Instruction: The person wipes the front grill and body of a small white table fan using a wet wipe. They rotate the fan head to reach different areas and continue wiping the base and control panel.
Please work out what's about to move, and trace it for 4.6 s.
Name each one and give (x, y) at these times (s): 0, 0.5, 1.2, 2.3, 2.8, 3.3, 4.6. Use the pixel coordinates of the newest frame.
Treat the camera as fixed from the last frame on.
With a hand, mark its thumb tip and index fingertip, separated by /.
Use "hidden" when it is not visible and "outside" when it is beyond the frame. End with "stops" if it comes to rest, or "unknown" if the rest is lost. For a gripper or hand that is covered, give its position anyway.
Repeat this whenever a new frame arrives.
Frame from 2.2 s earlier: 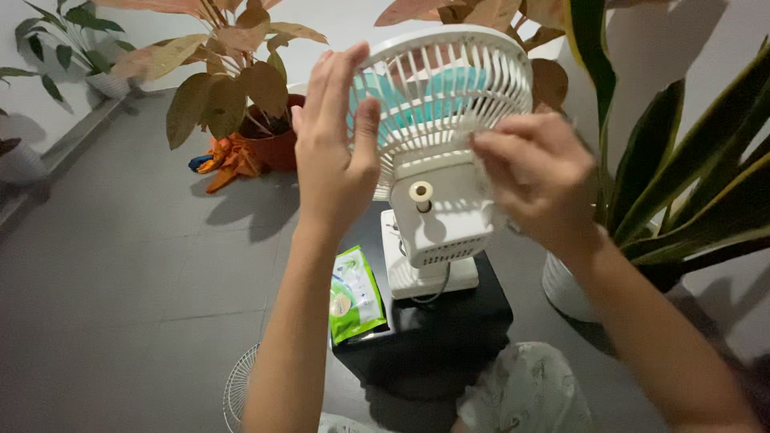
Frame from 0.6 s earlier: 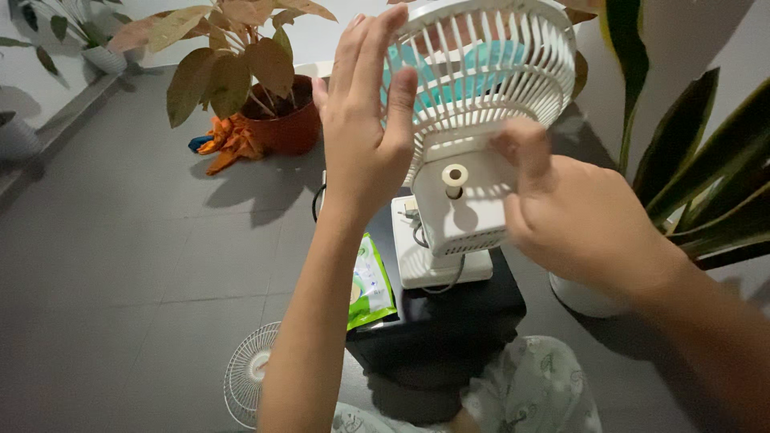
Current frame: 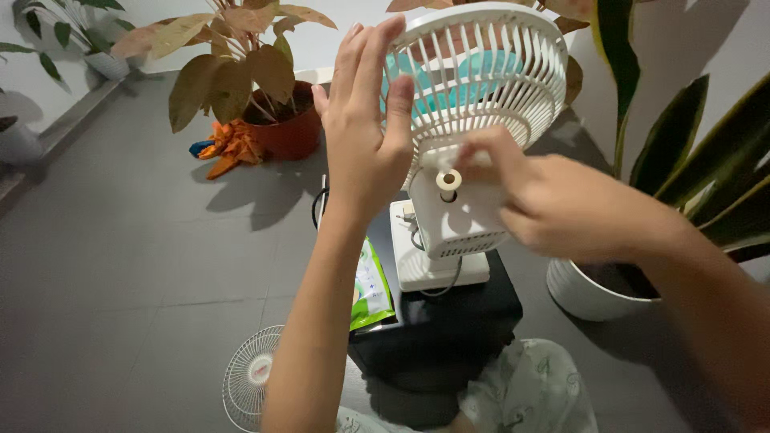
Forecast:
white wet wipe: (455, 156) (494, 181) (506, 190) (525, 165) (572, 263) (533, 274) (519, 202)
left hand: (405, 79)/(394, 34) (403, 77)/(395, 34) (401, 74)/(392, 32) (398, 80)/(390, 35) (539, 312)/(527, 276) (527, 282)/(519, 294) (469, 245)/(445, 204)
right hand: (511, 209)/(481, 152) (546, 227)/(523, 174) (566, 232)/(535, 165) (506, 207)/(531, 153) (601, 298)/(578, 204) (530, 308)/(521, 293) (540, 231)/(511, 209)

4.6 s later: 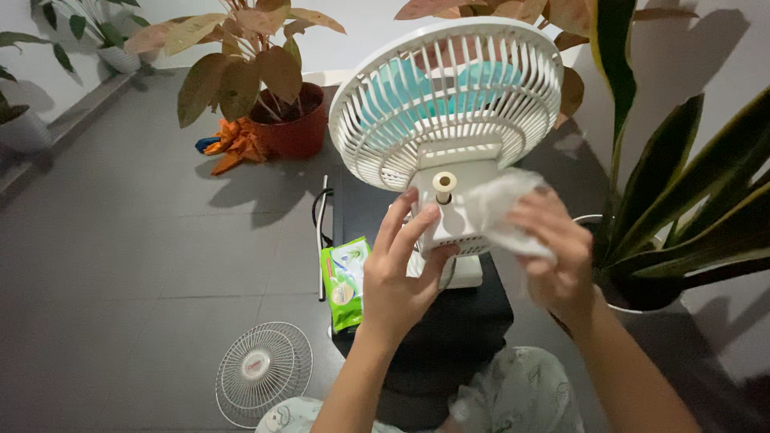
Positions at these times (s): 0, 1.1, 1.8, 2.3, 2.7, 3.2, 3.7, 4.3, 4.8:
white wet wipe: (503, 210) (480, 201) (487, 211) (476, 220) (499, 195) (491, 188) (465, 210) (457, 179) (432, 181)
left hand: (454, 250)/(431, 209) (450, 251)/(431, 210) (448, 249)/(429, 208) (445, 249)/(427, 207) (444, 249)/(427, 207) (443, 247)/(426, 205) (439, 248)/(424, 206) (445, 249)/(383, 205) (448, 245)/(384, 208)
right hand: (521, 239)/(496, 217) (494, 227)/(487, 200) (509, 235)/(496, 212) (501, 234)/(488, 217) (529, 218)/(490, 206) (495, 224)/(494, 191) (475, 242)/(482, 218) (453, 218)/(458, 173) (436, 193)/(422, 185)

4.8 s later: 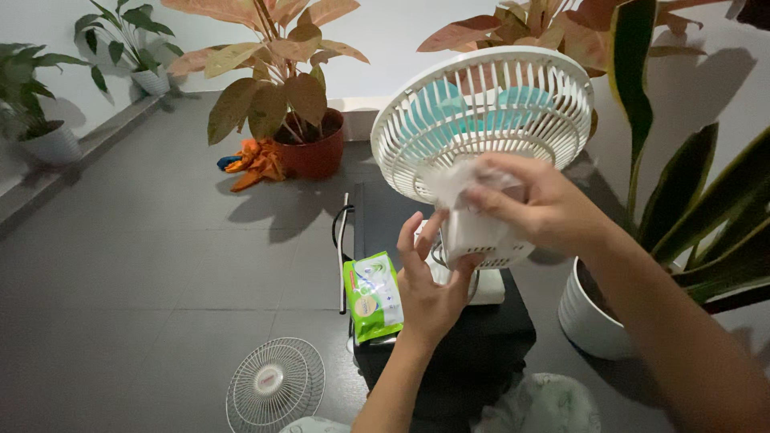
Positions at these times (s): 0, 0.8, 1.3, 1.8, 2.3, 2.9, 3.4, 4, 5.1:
white table fan with teal blades: (481, 168) (487, 165) (489, 165) (488, 166) (495, 167) (499, 167) (490, 167) stops
white wet wipe: (467, 190) (509, 219) (505, 222) (523, 227) (539, 242) (534, 241) (499, 294) (449, 355) (436, 226)
left hand: (478, 253)/(418, 215) (467, 260)/(416, 219) (465, 260)/(416, 221) (474, 258)/(410, 223) (474, 257)/(447, 220) (474, 257)/(448, 225) (470, 254)/(446, 218) (466, 361)/(447, 300) (434, 238)/(454, 229)
right hand: (472, 200)/(456, 194) (457, 265)/(464, 216) (415, 271)/(440, 197) (506, 259)/(536, 206) (518, 271)/(506, 239) (537, 253)/(507, 233) (513, 276)/(496, 267) (451, 363)/(450, 335) (534, 232)/(546, 183)

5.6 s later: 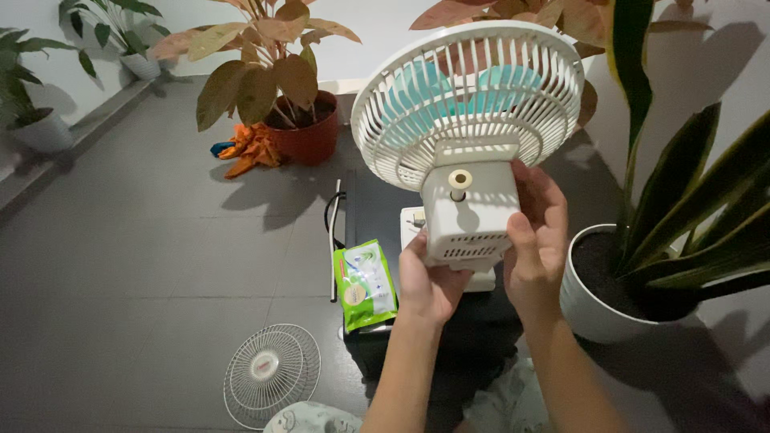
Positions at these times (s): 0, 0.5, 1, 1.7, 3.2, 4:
white wet wipe: (433, 259) (408, 231) (446, 243) (455, 253) (473, 260) (463, 253)
left hand: (425, 235)/(454, 219) (409, 227)/(432, 223) (464, 257)/(471, 237) (471, 273)/(481, 252) (449, 234)/(475, 217) (473, 270)/(477, 248)

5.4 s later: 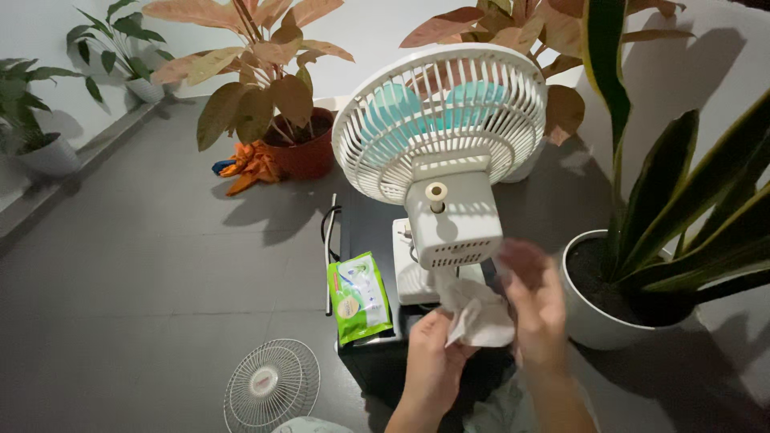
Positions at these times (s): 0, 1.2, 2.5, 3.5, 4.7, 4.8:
white table fan with teal blades: (448, 167) (448, 167) (430, 168) (416, 168) stops
white wet wipe: (474, 313) (499, 255) (467, 229) (433, 227) (432, 230) (437, 235)
left hand: (450, 308)/(468, 302) (403, 291)/(403, 268) (451, 235)/(368, 199) (427, 235)/(352, 196) stops
right hand: (509, 279)/(516, 246) (497, 246)/(493, 218) (475, 235)/(478, 218) (425, 250)/(426, 234) (429, 268)/(429, 243) (444, 252)/(447, 229)

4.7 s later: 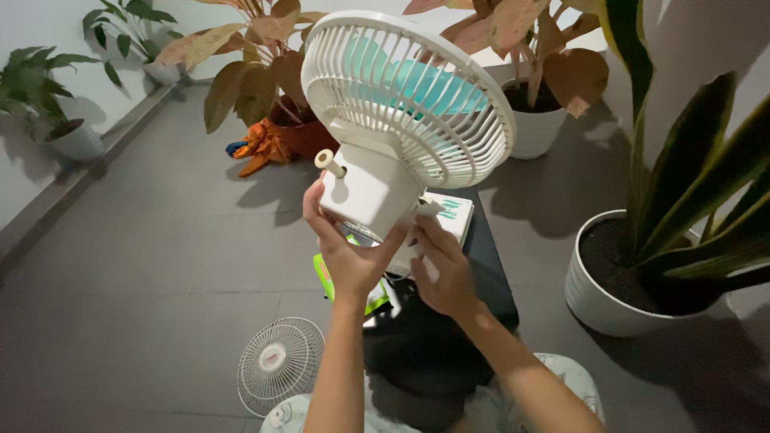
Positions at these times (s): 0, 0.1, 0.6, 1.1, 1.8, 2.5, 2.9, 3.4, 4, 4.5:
white table fan with teal blades: (395, 152) (397, 151) (402, 148) (385, 155) (394, 159) (424, 143) stops
white wet wipe: (421, 216) (427, 222) (468, 204) (471, 230) (460, 227) (478, 242) (471, 245) (464, 259) (495, 198) (461, 229)
left hand: (404, 223)/(320, 182) (404, 222)/(322, 178) (371, 208)/(313, 135) (329, 176)/(288, 149) (457, 301)/(409, 273) (424, 299)/(401, 221) (417, 274)/(380, 221) (451, 350)/(394, 302) (443, 201)/(398, 176) (437, 233)/(396, 186)
right hand: (417, 257)/(417, 231) (434, 240)/(438, 216) (463, 204)/(473, 195) (453, 253)/(469, 249) (457, 224)/(466, 215) (469, 245)/(486, 248) (461, 256)/(477, 262) (454, 262)/(459, 274) (492, 213)/(497, 198) (464, 237)/(453, 229)

